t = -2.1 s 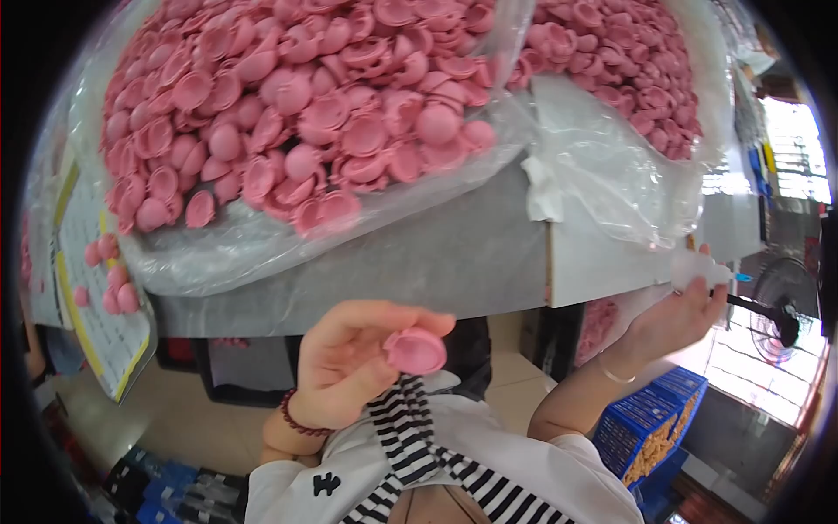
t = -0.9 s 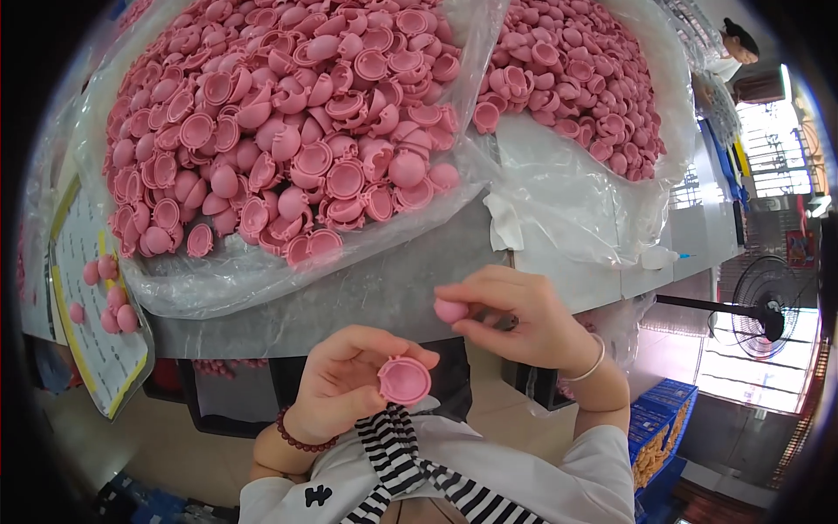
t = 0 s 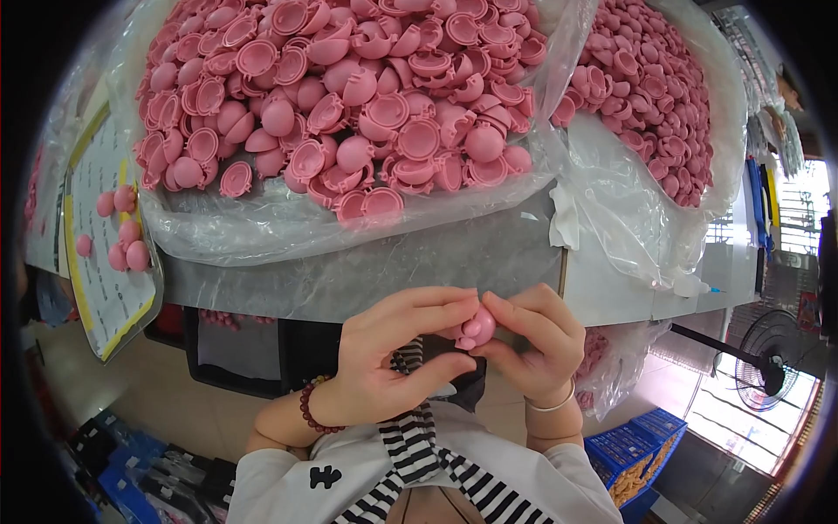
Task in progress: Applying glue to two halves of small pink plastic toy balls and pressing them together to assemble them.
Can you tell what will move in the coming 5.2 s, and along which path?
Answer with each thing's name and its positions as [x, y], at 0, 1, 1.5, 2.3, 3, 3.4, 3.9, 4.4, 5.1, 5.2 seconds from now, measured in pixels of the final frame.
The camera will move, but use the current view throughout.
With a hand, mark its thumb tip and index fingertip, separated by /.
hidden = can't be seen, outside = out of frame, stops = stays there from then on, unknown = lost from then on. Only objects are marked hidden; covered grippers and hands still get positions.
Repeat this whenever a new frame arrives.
glue bottle with blue nozzle: [689, 286] [689, 286] [691, 294] [636, 283] [636, 283] [636, 283] [636, 283] [635, 273] [571, 360] [554, 356]
white tissue: [563, 217] [563, 217] [563, 217] [559, 218] [439, 378] [568, 256] [574, 204] stops
pink toy ball back half: [466, 330] [392, 330] [403, 333] [432, 348] [437, 341] [444, 351] [403, 354] [107, 256] [116, 249] [116, 249]
pink toy ball face half: [481, 326] [392, 330] [403, 333] [432, 348] [437, 341] [444, 351] [409, 354] [107, 256] [116, 249] [116, 249]
pink toy ball back half: [236, 179] [236, 179] [236, 179] [236, 179] [236, 179] [236, 179] [236, 179] [236, 179] [458, 325] [464, 334]
left hand: [466, 358]/[469, 308] [297, 329]/[420, 304] [361, 348]/[431, 315] [415, 368]/[447, 315] [435, 371]/[457, 313] [451, 394]/[444, 325] [441, 381]/[398, 321] [107, 234]/[86, 222] [441, 346]/[460, 327] [440, 352]/[471, 333]
right hand: [472, 345]/[491, 300] [706, 306]/[718, 324] [698, 285]/[694, 284] [561, 251]/[570, 226] [450, 358]/[448, 345] [564, 269]/[570, 260] [573, 257]/[591, 232] [630, 268]/[641, 258] [578, 396]/[544, 296] [548, 397]/[530, 298]

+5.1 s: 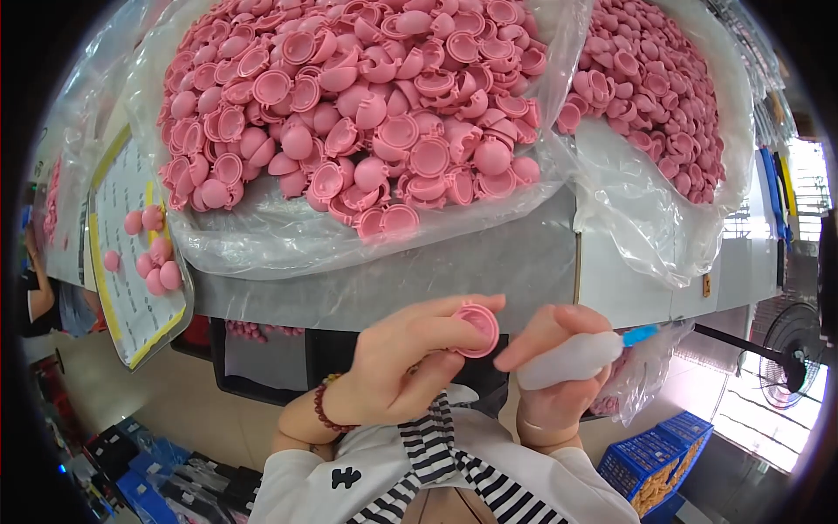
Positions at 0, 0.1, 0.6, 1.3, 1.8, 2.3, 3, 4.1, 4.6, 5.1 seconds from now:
glue bottle with blue nozzle: [574, 359] [556, 355] [588, 390] [577, 390] [580, 387] [706, 302] [701, 286] stops
pink toy ball back half: [474, 330] [481, 339] [484, 348] [484, 352] [475, 352] [474, 347] [485, 374] [460, 321] [440, 305] [433, 302]
left hand: [459, 349]/[476, 332] [459, 356]/[487, 337] [473, 382]/[469, 315] [470, 391]/[469, 320] [465, 380]/[472, 329] [448, 359]/[459, 308] [477, 410]/[483, 347] [458, 350]/[448, 300] [438, 347]/[420, 277] [425, 340]/[413, 273]
right hand: [588, 395]/[556, 300] [558, 397]/[541, 303] [597, 460]/[583, 356] [588, 468]/[567, 360] [598, 458]/[574, 349] [712, 303]/[724, 303] [583, 131]/[577, 109] [514, 316]/[506, 311] [421, 319]/[409, 301] [520, 423]/[501, 412]

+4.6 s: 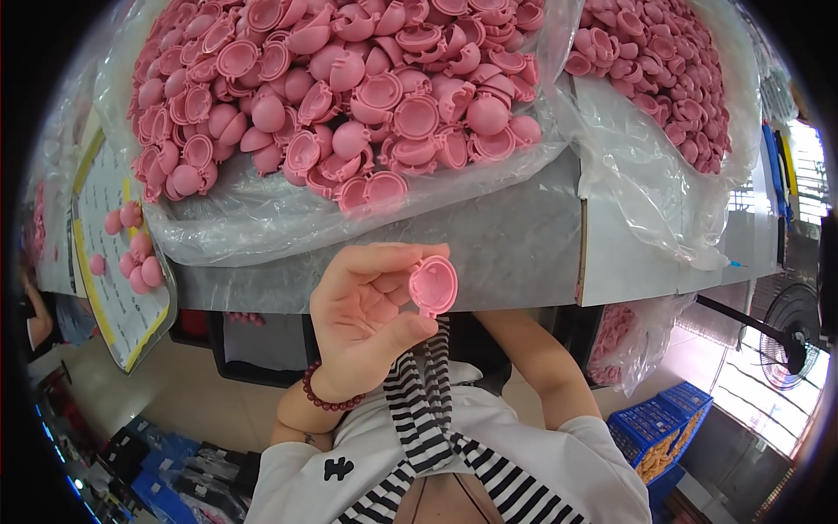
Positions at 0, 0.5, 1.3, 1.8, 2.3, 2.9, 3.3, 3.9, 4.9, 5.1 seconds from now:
pink toy ball back half: [433, 284] [425, 282] [436, 282] [438, 304] [476, 339] [494, 352] [513, 357] [497, 353] [500, 376] [501, 377]
pink toy ball face half: hidden hidden [649, 101] [520, 241] [492, 339] [503, 351] [513, 357] [497, 353] [500, 376] [501, 377]
left hand: [433, 331]/[409, 254] [418, 325]/[401, 249] [425, 320]/[415, 249] [425, 343]/[424, 262] [471, 366]/[481, 304] [486, 379]/[496, 323] [499, 405]/[496, 330] [493, 382]/[507, 320] [494, 410]/[511, 348] [496, 409]/[506, 348]
right hand: [416, 293]/[402, 275] [524, 409]/[504, 398] [637, 100]/[650, 72] [540, 234]/[542, 203] [501, 353]/[501, 327] [509, 357]/[508, 351] [487, 366]/[512, 337] [489, 372]/[496, 335] [511, 416]/[514, 357] [515, 424]/[521, 333]

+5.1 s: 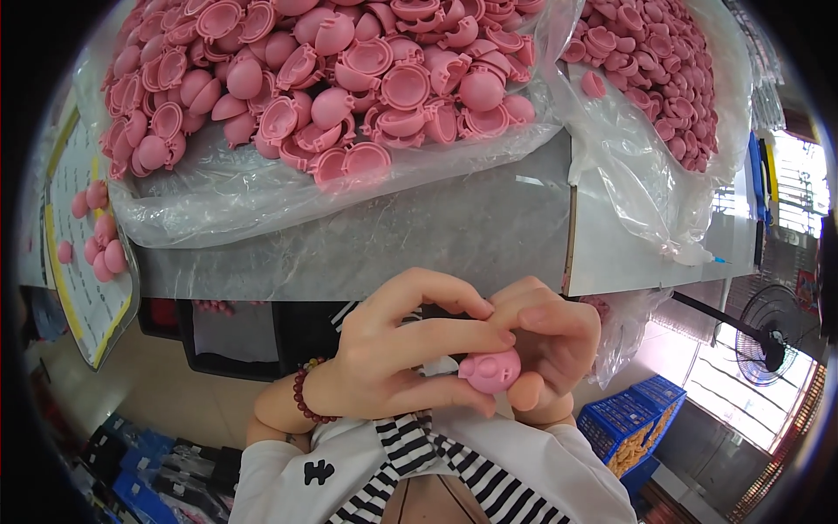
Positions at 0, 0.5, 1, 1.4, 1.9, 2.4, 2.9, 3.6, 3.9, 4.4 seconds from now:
white tissue: [580, 165] [580, 165] [544, 256] [489, 324] [555, 245] [594, 226] [581, 165] stops
pink toy ball back half: [490, 369] [473, 366] [475, 363] [471, 356] [484, 329] [209, 363] [73, 276] [73, 282] [73, 284] [73, 289]
pink toy ball face half: [490, 369] [473, 366] [475, 363] [471, 356] [484, 329] [209, 363] [73, 276] [73, 282] [73, 284] [73, 289]
left hand: [484, 404]/[495, 338] [481, 419]/[478, 331] [480, 411]/[474, 327] [487, 386]/[478, 319] [443, 310]/[512, 288] [204, 442]/[170, 304] [68, 273]/[55, 258] [258, 221]/[272, 231] [271, 180]/[279, 195] [295, 296]/[297, 274]
right hand: [507, 420]/[512, 322] [597, 217]/[607, 188] [558, 308]/[588, 312] [486, 375]/[517, 369] [599, 312]/[605, 295] [599, 236]/[611, 252] [594, 243]/[594, 228] [479, 316]/[461, 313] [482, 265]/[476, 260] [667, 284]/[692, 292]

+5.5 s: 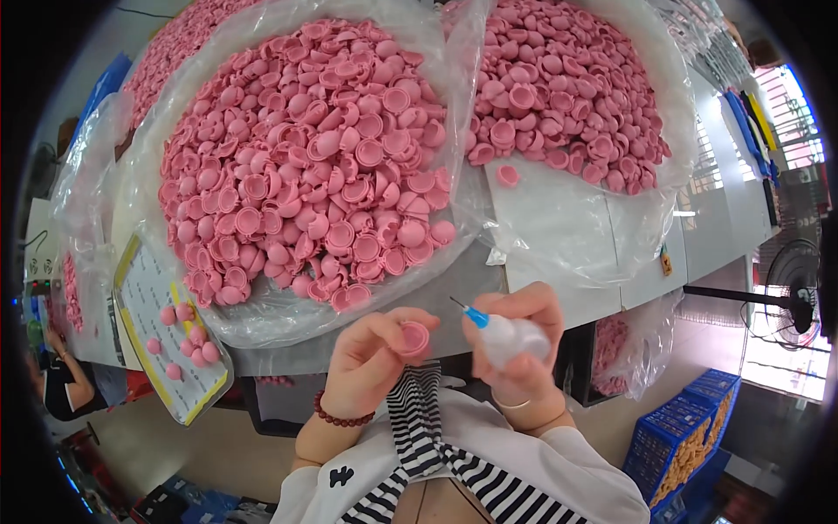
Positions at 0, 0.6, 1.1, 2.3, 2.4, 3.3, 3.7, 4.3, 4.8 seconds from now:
glue bottle with blue nozzle: [511, 341] [536, 401] [531, 393] [664, 273] [665, 271] [619, 270] stops
pink toy ball back half: [412, 338] [444, 358] [441, 361] [407, 358] [407, 357] [424, 365] [440, 345] [444, 343] [437, 333]
pink toy ball face half: [508, 176] [508, 176] [508, 176] [508, 176] [508, 176] [451, 310] [471, 350] [451, 337] [440, 331]
left hand: [388, 355]/[404, 336] [432, 387]/[429, 331] [430, 391]/[426, 336] [382, 371]/[407, 316] [380, 372]/[404, 316] [407, 391]/[412, 338] [429, 371]/[431, 326] [443, 369]/[437, 322] [440, 354]/[436, 309]
right hand: [508, 364]/[497, 306] [527, 458]/[506, 369] [516, 450]/[504, 359] [661, 266]/[674, 262] [662, 267]/[676, 263] [460, 325]/[452, 304] [464, 356]/[465, 327] [464, 355]/[458, 334] [455, 336]/[456, 331]

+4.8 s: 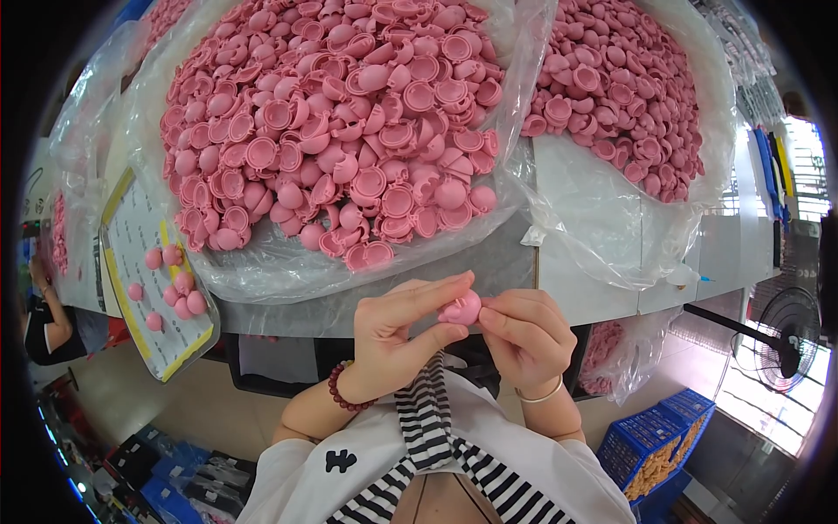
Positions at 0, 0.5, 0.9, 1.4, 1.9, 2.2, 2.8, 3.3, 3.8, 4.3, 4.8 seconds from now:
glue bottle with blue nozzle: [681, 275] [681, 275] [681, 275] [653, 307] [501, 342] [521, 357] [537, 326] [483, 366] [534, 337] [536, 310] [572, 283]
pink toy ball back half: [460, 309] [427, 319] [406, 314] [165, 297] [157, 304] stops
pink toy ball face half: [463, 308] [426, 319] [404, 314] [165, 297] [157, 304] stops
left hand: [462, 334]/[466, 283] [418, 325]/[447, 290] [372, 320]/[425, 284] [172, 284]/[159, 271] outside outside [447, 481]/[476, 444] [540, 409]/[565, 370] [431, 317]/[446, 296] [307, 249]/[300, 247] [316, 258]/[304, 235]
right hand: [480, 316]/[486, 311] [600, 299]/[617, 289] [679, 271]/[688, 273] [670, 304]/[671, 284] [609, 304]/[605, 264] [612, 324]/[607, 278] [604, 324]/[597, 280] [606, 315]/[605, 275] [588, 315]/[587, 279] [579, 314]/[580, 280] [557, 304]/[550, 276]

